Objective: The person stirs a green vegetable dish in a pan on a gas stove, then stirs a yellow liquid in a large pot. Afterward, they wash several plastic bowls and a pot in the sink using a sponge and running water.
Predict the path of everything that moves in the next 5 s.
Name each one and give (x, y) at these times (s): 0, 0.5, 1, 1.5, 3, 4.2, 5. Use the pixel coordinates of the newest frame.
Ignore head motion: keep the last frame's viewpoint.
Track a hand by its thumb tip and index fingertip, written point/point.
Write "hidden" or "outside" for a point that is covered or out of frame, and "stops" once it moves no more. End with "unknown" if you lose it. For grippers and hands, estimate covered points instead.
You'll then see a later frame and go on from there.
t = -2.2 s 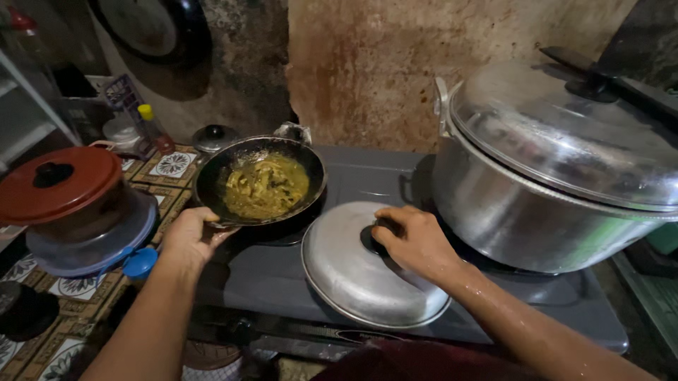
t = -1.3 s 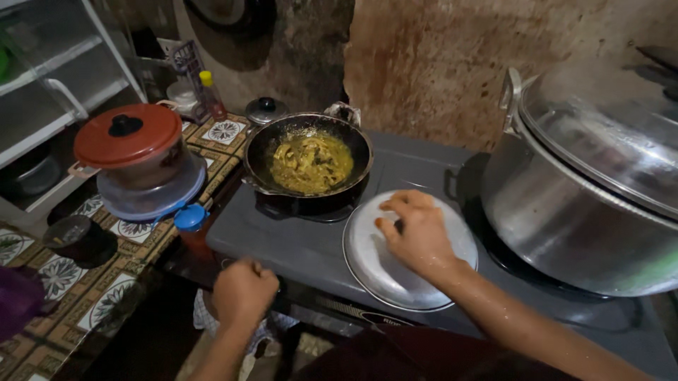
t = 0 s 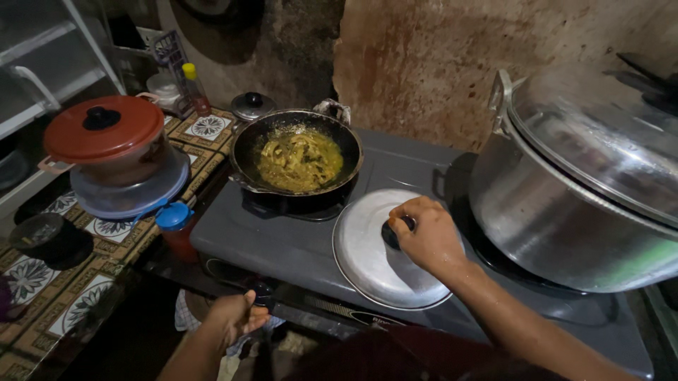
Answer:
small aluminium lid with black knob: (396, 249) (396, 249) (396, 249) (396, 249) (416, 246) outside outside
left hand: (253, 291)/(259, 304) (259, 296)/(261, 303) (256, 295)/(248, 297) (259, 292)/(260, 299) (346, 200)/(348, 217) (570, 336)/(558, 318) (569, 350)/(553, 335)
right hand: (393, 221)/(394, 218) (395, 224)/(396, 220) (399, 229)/(401, 220) (398, 232)/(401, 217) (439, 221)/(443, 203) outside outside

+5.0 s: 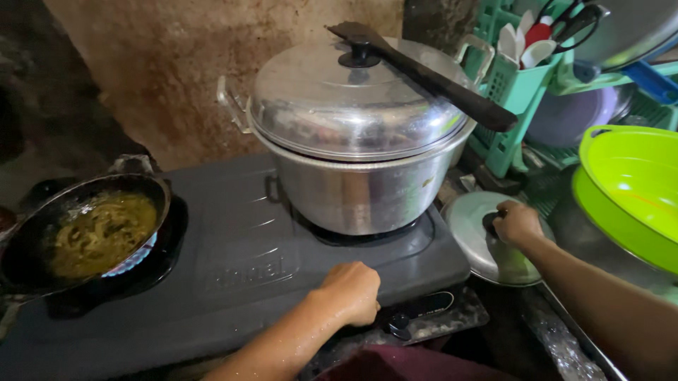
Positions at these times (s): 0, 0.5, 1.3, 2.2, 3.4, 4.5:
small aluminium lid with black knob: (496, 237) (484, 245) stops
metal spoon: hidden hidden hidden hidden (137, 252) (45, 253)
left hand: (373, 310)/(361, 301) (366, 271)/(370, 269) (411, 237)/(422, 215) (335, 222)/(337, 198) (158, 236)/(175, 241) (52, 326)/(59, 328)
right hand: (496, 218)/(498, 206) (509, 206)/(512, 197) outside outside (194, 248)/(192, 245) (85, 240)/(65, 232)

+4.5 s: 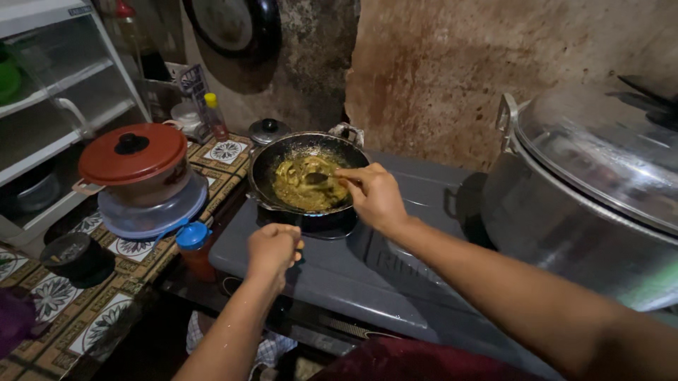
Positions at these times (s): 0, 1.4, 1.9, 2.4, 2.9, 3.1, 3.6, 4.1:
metal spoon: (333, 178) (444, 245) (434, 242) (430, 237) (398, 244) stops
pink container with red lid: (136, 162) (136, 162) (136, 162) (136, 162) (136, 162) (136, 162) (162, 159) (137, 138)
left hand: (298, 229)/(300, 233) (364, 246)/(366, 247) (398, 265)/(390, 268) (354, 256)/(357, 247) (207, 209)/(210, 210) (155, 200)/(160, 197) (127, 175)/(136, 175) (96, 170)/(104, 160)
right hand: (350, 179)/(341, 168) (471, 254)/(466, 251) (450, 275)/(449, 262) (405, 257)/(410, 237) (309, 223)/(310, 209) (255, 215)/(256, 203) (201, 208)/(201, 202) (203, 180)/(201, 174)

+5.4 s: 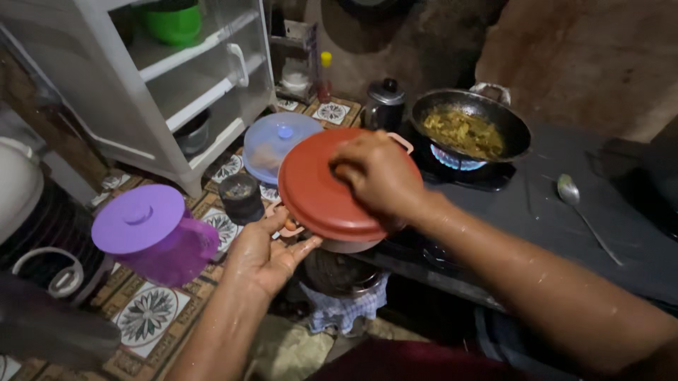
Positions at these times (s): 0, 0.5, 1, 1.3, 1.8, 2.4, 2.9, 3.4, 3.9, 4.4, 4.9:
pink container with red lid: (344, 188) (338, 199) (329, 221) (317, 234) (308, 232) (278, 269) (252, 275) (249, 284) stops
purple plastic pitcher: (151, 235) (151, 235) (151, 235) (151, 235) (155, 229) (158, 198) (168, 195) (154, 197) stops
dark glass cup: (242, 197) (242, 197) (242, 197) (242, 197) (242, 197) (242, 197) (242, 197) (242, 197) (281, 231) (279, 187) (157, 239)
left hand: (281, 210)/(292, 201) (278, 220)/(291, 214) (262, 236)/(276, 234) (248, 246)/(263, 244) (202, 232)/(213, 250) (203, 198)/(212, 213) (225, 211)/(227, 235) (251, 226)/(233, 228) (297, 225)/(277, 194) (293, 185)/(271, 155) (166, 217)/(145, 197)
right hand: (341, 166)/(335, 159) (333, 185)/(329, 173) (374, 191)/(390, 188) (386, 196)/(375, 209) (384, 212)/(384, 228) (354, 238)/(354, 251) (326, 244)/(321, 253) (320, 222)/(321, 222) (355, 219)/(362, 195) (354, 187)/(359, 172) (276, 200)/(274, 184)

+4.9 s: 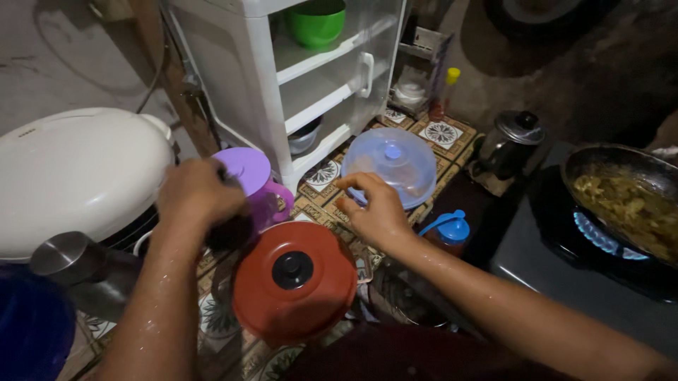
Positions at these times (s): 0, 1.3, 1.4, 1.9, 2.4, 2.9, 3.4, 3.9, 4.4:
dark glass cup: (227, 217) (209, 327) (207, 329) (172, 362) (125, 330) (95, 342) hidden hidden hidden
sauce bottle with blue cap: (449, 234) (449, 234) (449, 234) (449, 234) (449, 234) (449, 234) (449, 234) (438, 234) (432, 245)
translucent blue covered dish: (390, 167) (390, 167) (390, 167) (390, 167) (390, 167) (390, 167) (390, 167) (384, 157) (362, 165)
left hand: (237, 197)/(222, 173) (217, 316)/(206, 264) (214, 328)/(206, 272) (174, 369)/(171, 335) (158, 332)/(118, 312) (289, 203)/(279, 175) (393, 142)/(384, 100) (395, 174)/(391, 140) (393, 219)/(393, 186)
right hand: (340, 202)/(341, 186) (275, 277)/(270, 221) (267, 279)/(266, 217) (268, 273)/(267, 217) (272, 263)/(272, 213) (316, 215)/(325, 170) (389, 153)/(411, 118) (428, 232)/(428, 203) (423, 239)/(421, 209)

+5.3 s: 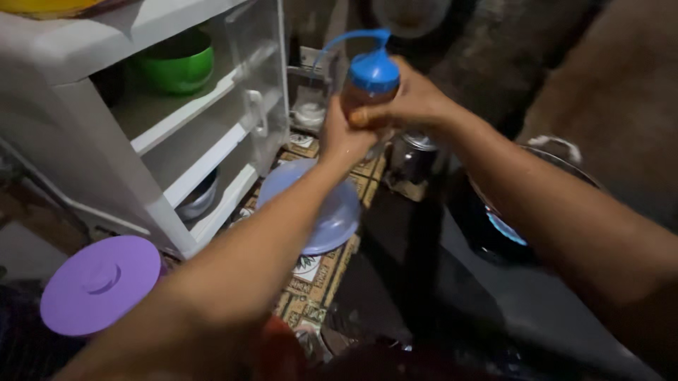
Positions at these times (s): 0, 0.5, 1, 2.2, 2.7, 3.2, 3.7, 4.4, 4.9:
pink container with red lid: (278, 347) (278, 347) (278, 347) (278, 347) (278, 347) (278, 347) (279, 342) (334, 251) (298, 247)
sauce bottle with blue cap: (370, 93) (339, 42) (341, 48) (363, 36) stops
translucent blue covered dish: (316, 207) (316, 207) (316, 207) (334, 177) (372, 205) stops
left hand: (388, 131)/(352, 96) (360, 99)/(340, 80) (349, 104)/(329, 85) (287, 188)/(288, 180) (290, 212)/(293, 209) (296, 225)/(299, 222) (333, 259)/(335, 253) (317, 261)/(301, 243) (291, 256)/(262, 239)
right hand: (355, 119)/(372, 64) (339, 54)/(362, 40) (345, 46)/(364, 32) (330, 236)/(297, 203) (307, 289)/(303, 295) (311, 293)/(313, 304) (345, 287)/(329, 290) (389, 218)/(382, 219) (356, 233)/(348, 228)

